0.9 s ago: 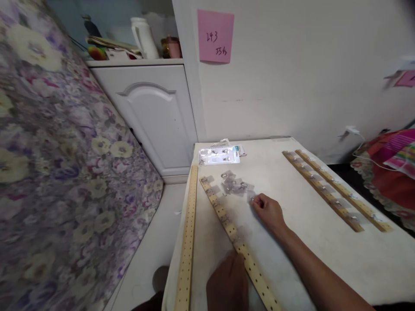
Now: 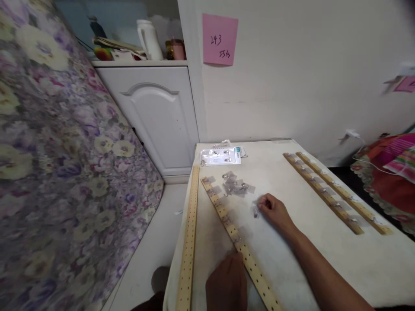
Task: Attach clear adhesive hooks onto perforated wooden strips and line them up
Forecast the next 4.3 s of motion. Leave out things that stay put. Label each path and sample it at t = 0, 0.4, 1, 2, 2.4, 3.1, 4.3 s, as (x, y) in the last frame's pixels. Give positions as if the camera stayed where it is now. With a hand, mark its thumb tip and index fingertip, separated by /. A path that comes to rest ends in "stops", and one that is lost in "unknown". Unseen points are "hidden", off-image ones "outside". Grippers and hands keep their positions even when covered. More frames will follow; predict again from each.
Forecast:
clear adhesive hook: (257, 210) (265, 224) (257, 258) (256, 260) (256, 260) (256, 259) (252, 257)
left hand: (238, 268)/(244, 256) (238, 271)/(244, 259) (238, 277)/(243, 264) (241, 283)/(249, 264) (239, 283)/(249, 264) (237, 282)/(249, 264) (238, 271)/(243, 265)
right hand: (260, 206)/(260, 205) (274, 225)/(275, 222) (261, 256)/(263, 255) (262, 256)/(264, 256) (262, 256)/(265, 257) (263, 257)/(265, 255) (254, 192)/(256, 189)

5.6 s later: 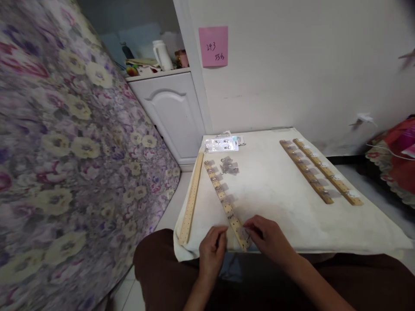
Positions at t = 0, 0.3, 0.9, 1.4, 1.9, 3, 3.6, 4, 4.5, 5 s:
left hand: (225, 234)/(230, 231) (225, 234)/(230, 230) (227, 243)/(231, 237) (234, 263)/(243, 244) (235, 261)/(242, 240) (236, 260)/(242, 239) (233, 261)/(243, 240) (232, 261)/(241, 240) (238, 261)/(242, 255) (240, 248)/(243, 260)
right hand: (249, 230)/(245, 232) (246, 229)/(240, 230) (248, 226)/(246, 228) (249, 225)/(245, 227) (249, 224)/(245, 226) (248, 223)/(244, 225) (249, 223)/(243, 225) (255, 224)/(252, 223) (258, 262)/(251, 256) (252, 256)/(249, 257)

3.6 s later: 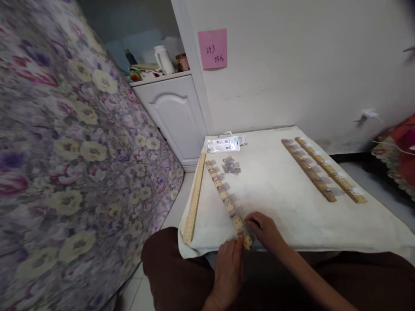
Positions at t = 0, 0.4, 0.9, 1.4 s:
left hand: (235, 258)/(244, 238) (235, 258)/(243, 238) (240, 258)/(244, 252) (242, 246)/(245, 257)
right hand: (250, 222)/(245, 223) (256, 222)/(253, 221) (259, 259)/(253, 254) (253, 253)/(251, 254)

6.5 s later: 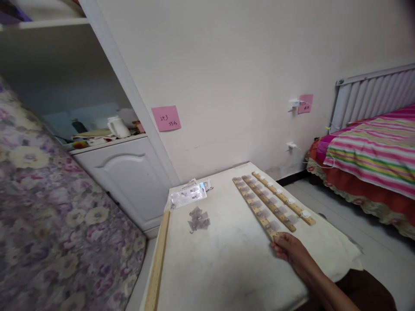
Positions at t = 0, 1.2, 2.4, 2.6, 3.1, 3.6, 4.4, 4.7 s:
perforated wooden strip: (158, 262) (155, 277) (213, 277) (216, 293) (220, 283) (198, 270) stops
clear adhesive hook: hidden hidden hidden hidden hidden (200, 229) (200, 227) (192, 233)
right hand: (272, 238)/(276, 240) (284, 263)/(282, 259) (223, 303)/(223, 307) (236, 301)/(235, 305) outside/(239, 281) (226, 278)/(229, 279) (205, 224)/(207, 226) (199, 235)/(198, 236)

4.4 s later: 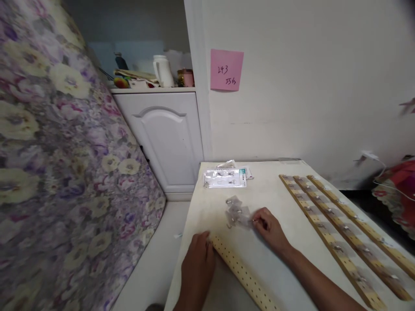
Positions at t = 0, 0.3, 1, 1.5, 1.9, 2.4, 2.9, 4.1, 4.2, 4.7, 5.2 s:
clear adhesive hook: (246, 222) (242, 231) (220, 244) (219, 244) (222, 248) (220, 245) stops
left hand: (211, 243)/(212, 234) (225, 248)/(226, 236) (222, 250)/(220, 237) (219, 247)/(217, 239) (218, 257)/(220, 244) (216, 256)/(216, 247) (215, 252)/(215, 246) (215, 252)/(217, 247) (214, 252)/(216, 246) (211, 255)/(217, 248) (211, 262)/(219, 247)
right hand: (254, 221)/(254, 224) (251, 237)/(249, 238) (231, 253)/(223, 244) (230, 243)/(229, 239) (231, 241)/(227, 241) (230, 243)/(225, 237) (229, 244)/(222, 232) (231, 242)/(224, 239) stops

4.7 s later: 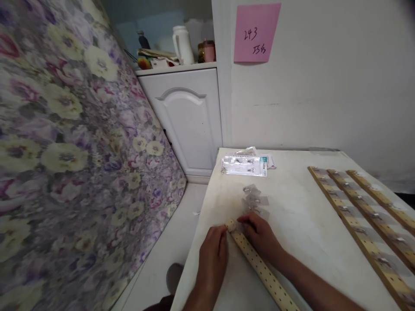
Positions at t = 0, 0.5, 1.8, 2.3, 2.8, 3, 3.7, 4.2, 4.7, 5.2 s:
perforated wooden strip: (270, 282) (270, 282) (265, 284) (259, 267) (259, 263) stops
clear adhesive hook: (235, 226) (236, 227) (231, 233) (228, 215) stops
clear adhesive hook: hidden hidden (262, 216) (262, 216) (263, 213) (266, 208) (242, 228) stops
left hand: (226, 236)/(232, 231) (225, 242)/(233, 230) (214, 236)/(220, 232) (222, 238)/(228, 236) (224, 237)/(230, 237) (223, 237)/(229, 237) (227, 243)/(234, 242) (231, 253)/(240, 239) (232, 256)/(241, 235) (232, 257)/(240, 236)
right hand: (247, 225)/(239, 222) (247, 224)/(239, 222) (258, 276)/(255, 261) (245, 245)/(251, 241) (266, 217)/(268, 212) (271, 213)/(271, 208) (249, 224)/(248, 224) (244, 218)/(242, 219) stops

